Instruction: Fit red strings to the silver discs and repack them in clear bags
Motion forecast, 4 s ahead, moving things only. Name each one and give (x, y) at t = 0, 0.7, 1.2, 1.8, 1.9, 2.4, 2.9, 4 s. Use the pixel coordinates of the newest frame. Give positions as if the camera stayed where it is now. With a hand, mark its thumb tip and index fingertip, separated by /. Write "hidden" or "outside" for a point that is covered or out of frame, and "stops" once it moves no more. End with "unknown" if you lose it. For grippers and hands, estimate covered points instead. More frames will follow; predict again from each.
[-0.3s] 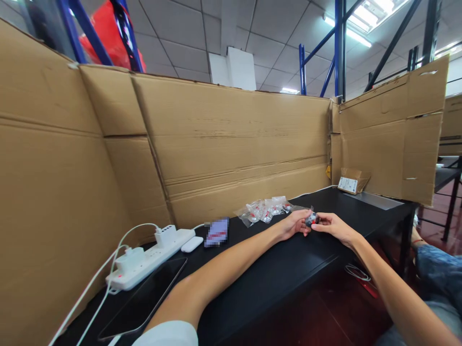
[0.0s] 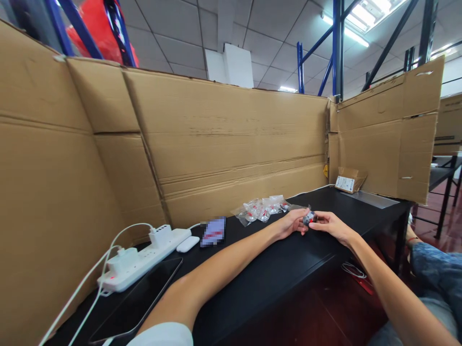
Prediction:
left hand: (310, 209)/(313, 217) (308, 206)/(313, 219) (308, 207)/(312, 216) (307, 206)/(313, 218) (307, 206)/(313, 219) (305, 205)/(310, 217) (315, 220)/(312, 220) (294, 213)/(294, 211)
right hand: (310, 225)/(303, 217) (312, 218)/(308, 220) (310, 221)/(310, 223) (312, 218)/(310, 221) (312, 219)/(310, 221) (315, 218)/(314, 221) (315, 217)/(315, 220) unknown

